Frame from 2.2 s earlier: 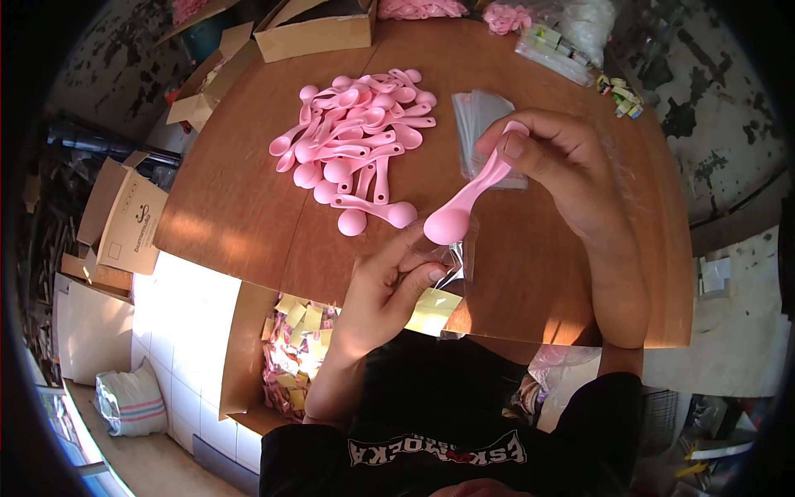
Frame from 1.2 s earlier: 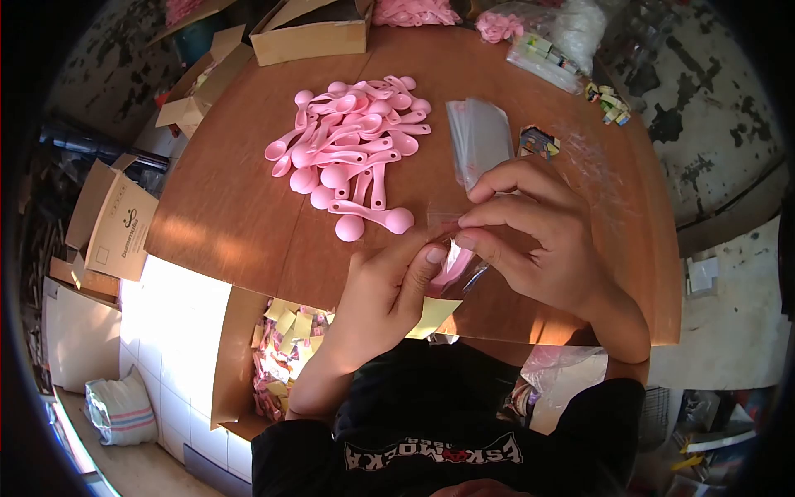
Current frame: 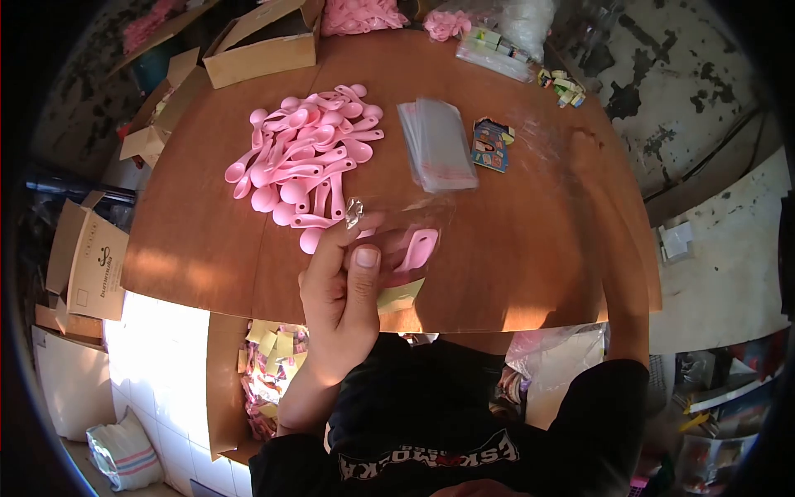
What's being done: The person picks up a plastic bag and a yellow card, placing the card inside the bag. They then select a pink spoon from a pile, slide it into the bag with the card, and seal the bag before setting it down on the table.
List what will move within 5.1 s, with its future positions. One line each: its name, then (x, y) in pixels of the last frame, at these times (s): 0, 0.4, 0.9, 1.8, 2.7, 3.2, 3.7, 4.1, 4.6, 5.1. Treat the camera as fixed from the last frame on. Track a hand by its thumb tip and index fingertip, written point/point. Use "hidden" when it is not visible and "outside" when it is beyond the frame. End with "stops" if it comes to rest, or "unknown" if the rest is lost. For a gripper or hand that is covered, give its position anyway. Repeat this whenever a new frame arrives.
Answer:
pink plastic spoon: (414, 253) (436, 251) (408, 237) (408, 230) (406, 244) hidden hidden hidden hidden hidden
clear plastic bag: (405, 255) (427, 253) (420, 230) (424, 239) (422, 273) (313, 364) hidden hidden hidden hidden
yellow card: (400, 296) (418, 288) (400, 263) (421, 264) (417, 289) (313, 364) hidden hidden hidden hidden
left hand: (367, 242)/(380, 212) (401, 244)/(411, 219) (429, 264)/(405, 189) (400, 224)/(409, 207) (380, 251)/(401, 244) (314, 379)/(309, 350) outside outside outside (425, 180)/(425, 170)
right hand: (565, 146)/(571, 138) (445, 231)/(435, 212) (454, 188)/(444, 188) (452, 219)/(440, 206) (457, 238)/(445, 242) (449, 265)/(437, 206) (451, 195)/(447, 183) (458, 169)/(455, 159) (455, 171)/(455, 168) (464, 161)/(467, 160)

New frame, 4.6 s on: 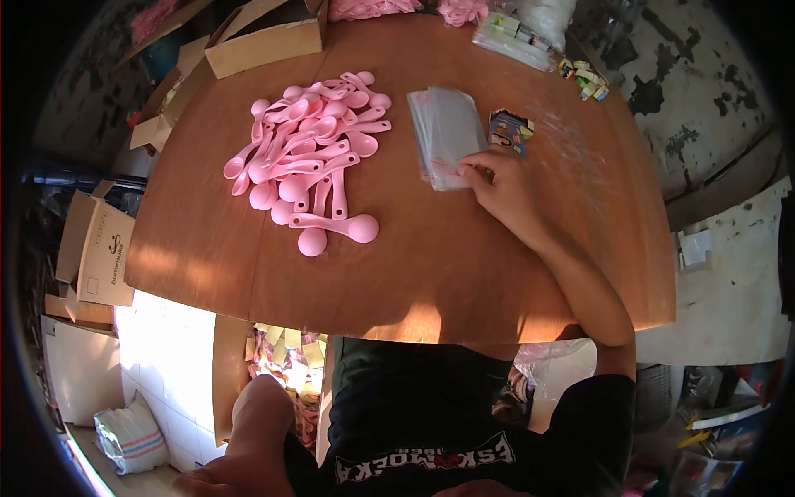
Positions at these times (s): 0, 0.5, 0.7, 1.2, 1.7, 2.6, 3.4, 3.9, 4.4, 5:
clear plastic bag: (451, 139) (462, 140) (469, 146) (424, 144) (406, 132) (409, 150) (396, 184) (399, 174) (396, 168) (329, 103)
yellow card: hidden hidden (511, 137) (511, 137) (506, 136) (495, 107) (435, 139) (400, 184) (390, 171) (340, 140)
left hand: outside (431, 184)/(432, 172) (440, 172)/(460, 148) (403, 147)/(406, 127) (394, 131)/(396, 113) (404, 150)/(408, 130) (414, 163)/(423, 150) (411, 158)/(423, 133) (423, 184)/(426, 120) (341, 100)/(331, 74)
right hand: (468, 169)/(468, 165) (478, 159)/(481, 157) (469, 177)/(475, 176) (511, 157)/(506, 139) (523, 137)/(526, 132) (546, 101)/(544, 81) (469, 113)/(469, 107) (425, 166)/(415, 154) (430, 168)/(419, 158) (370, 243)/(363, 233)

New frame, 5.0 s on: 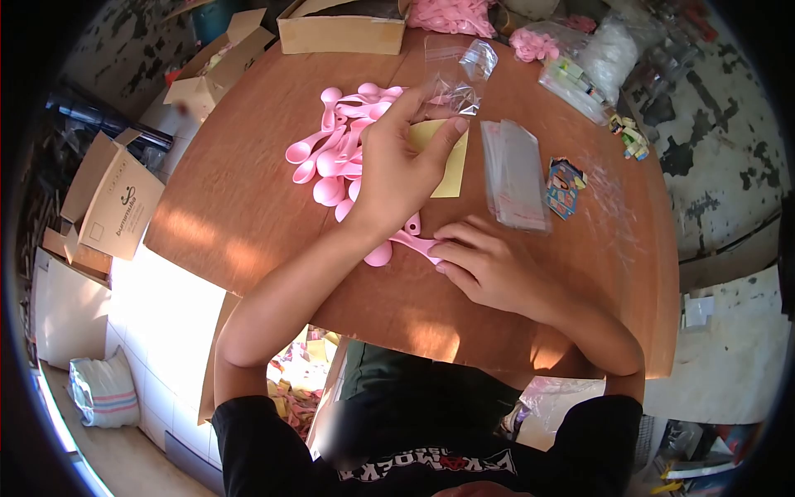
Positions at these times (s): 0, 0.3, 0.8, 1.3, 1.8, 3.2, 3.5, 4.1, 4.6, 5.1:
clear plastic bag: (450, 124) (474, 155) (488, 182) (498, 209) (617, 185) (526, 258) (521, 233) (518, 230) (525, 224) (520, 220)
yellow card: (445, 162) (462, 187) (469, 211) (484, 229) (579, 186) (500, 287) (507, 255) (501, 247) (512, 245) (507, 240)
pink plastic spoon: (420, 245) (468, 261) (616, 166) (563, 167) (634, 181) (528, 254) (520, 221) (514, 215) (513, 206) (511, 201)
left hand: (461, 125)/(452, 94) (485, 154)/(477, 118) (501, 186)/(495, 148) (512, 216)/(513, 178) (525, 219)/(519, 143) (502, 233)/(529, 203) (509, 201)/(522, 156) (508, 195)/(515, 191) (518, 216)/(523, 200) (516, 207)/(516, 192)
right hand: (446, 266)/(441, 255) (478, 271)/(476, 258) (612, 176)/(641, 122) (566, 163)/(592, 126) (648, 155)/(643, 138) (573, 209)/(569, 202) (697, 168)/(687, 157) (568, 218)/(577, 155) (686, 205)/(672, 167) (668, 201)/(658, 189)

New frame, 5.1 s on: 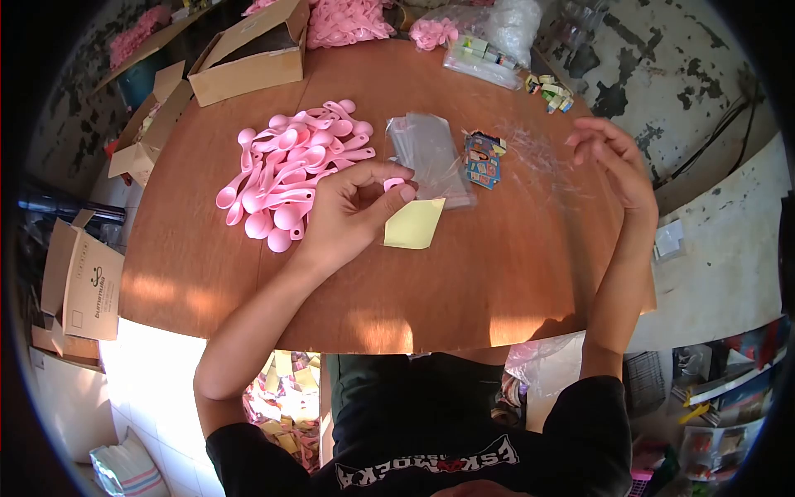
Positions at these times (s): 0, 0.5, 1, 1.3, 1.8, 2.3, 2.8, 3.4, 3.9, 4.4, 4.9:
clear plastic bag: (419, 201) (415, 202) (417, 198) (419, 198) (423, 210) (435, 225) (434, 234) (429, 229) (428, 219) (352, 270) hidden
yellow card: (414, 224) (411, 223) (413, 222) (414, 222) (417, 236) (435, 241) (432, 247) (427, 238) (426, 229) (362, 291) hidden
pink plastic spoon: (395, 186) (394, 185) (394, 185) (395, 183) (403, 194) (419, 200) (417, 201) (414, 192) (411, 183) (325, 217) hidden
left hand: (410, 190)/(409, 176) (410, 189)/(409, 174) (408, 188)/(408, 173) (408, 191)/(408, 175) (415, 199)/(417, 182) (414, 193)/(421, 180) (403, 196)/(420, 186) (417, 212)/(419, 180) (419, 216)/(421, 169) (308, 280)/(273, 194) (295, 422)/(285, 396)
right hand: (581, 137)/(569, 129) (563, 153)/(553, 138) (635, 168)/(604, 142) (566, 155)/(570, 157) (452, 193)/(442, 184) (463, 194)/(458, 185) (468, 199)/(458, 196) (453, 215)/(451, 188) (455, 212)/(451, 179) (476, 189)/(481, 159) (458, 189)/(455, 181)

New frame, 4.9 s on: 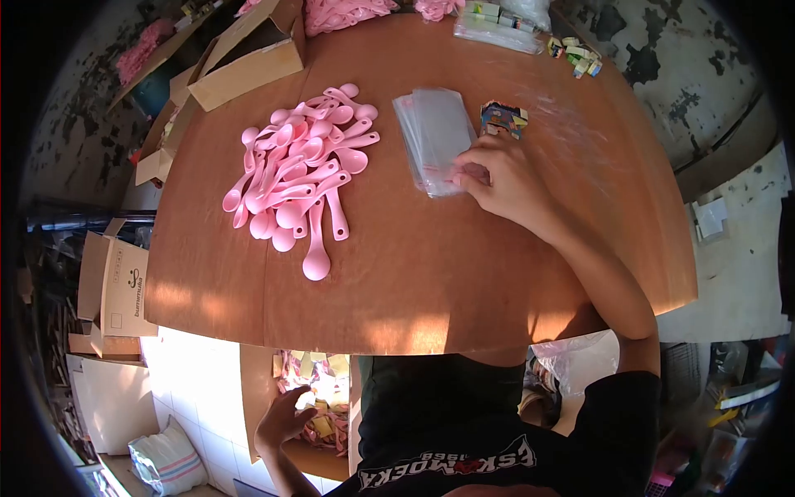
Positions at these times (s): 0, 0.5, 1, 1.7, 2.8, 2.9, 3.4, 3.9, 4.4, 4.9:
clear plastic bag: (442, 140) (444, 138) (446, 137) (437, 169) (395, 193) (382, 209) (392, 195) (384, 188) (407, 198) (396, 191)
yellow card: (502, 121) (502, 121) (502, 121) (502, 121) (427, 103) (429, 127) (388, 205) (377, 214) (393, 230) (387, 219)
pink plastic spoon: hidden hidden hidden hidden hidden hidden hidden (312, 125) (344, 91) (358, 88)
left hand: (314, 414)/(306, 389) (417, 255)/(433, 233) (411, 218)/(450, 170) (421, 196)/(427, 185) (394, 164)/(404, 155) (392, 162)/(405, 163) (401, 175)/(415, 155) (409, 183)/(407, 144) (425, 214)/(426, 172) (406, 192)/(405, 152)
right hand: (470, 170)/(466, 161) (468, 166)/(471, 161) (482, 150)/(485, 148) (450, 207)/(453, 201) (485, 74)/(480, 61) (473, 95)/(467, 83) (418, 180)/(409, 162) (420, 161)/(400, 152) (348, 98)/(348, 95) (353, 89)/(353, 77)

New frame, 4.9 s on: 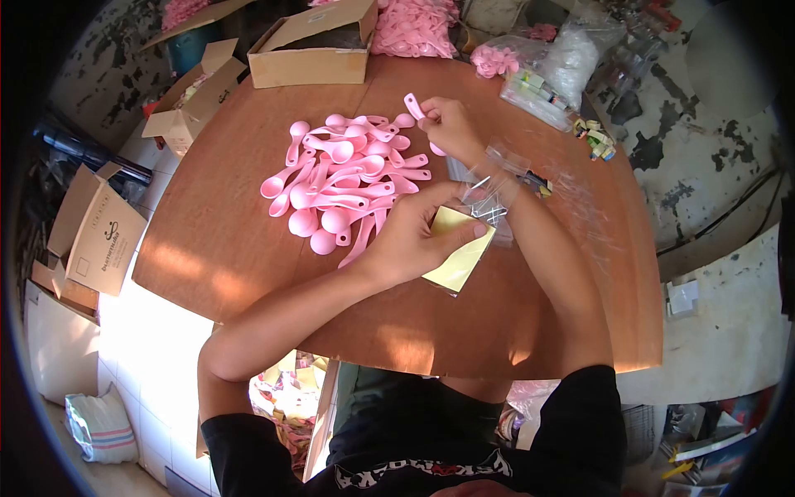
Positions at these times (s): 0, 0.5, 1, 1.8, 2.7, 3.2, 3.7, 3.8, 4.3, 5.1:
clear plastic bag: (472, 230) (469, 227) (466, 221) (492, 244) (475, 265) (537, 284) (478, 313) (497, 299) (491, 302) (565, 266)
yellow card: (458, 251) (457, 249) (456, 247) (480, 268) (464, 289) (508, 317) (480, 335) (490, 325) (495, 326) (561, 277)
pink plastic spoon: (424, 123) (549, 137) (482, 185) (497, 247) (473, 275) (531, 307) (479, 319) (490, 309) (487, 302) (573, 268)
left hand: (479, 233)/(480, 199) (477, 231)/(475, 203) (478, 230)/(472, 198) (479, 225)/(484, 183) (476, 238)/(488, 225) (501, 270)/(515, 252) (455, 293)/(457, 277) (467, 282)/(467, 267) (458, 284)/(460, 271) (505, 312)/(473, 232)
right hand: (421, 123)/(423, 112) (556, 131)/(588, 99) (501, 165)/(510, 141) (511, 208)/(504, 195) (510, 225)/(513, 221) (602, 224)/(609, 223) (597, 204)/(602, 195) (578, 218)/(577, 200) (692, 195)/(649, 169) (605, 258)/(614, 246)

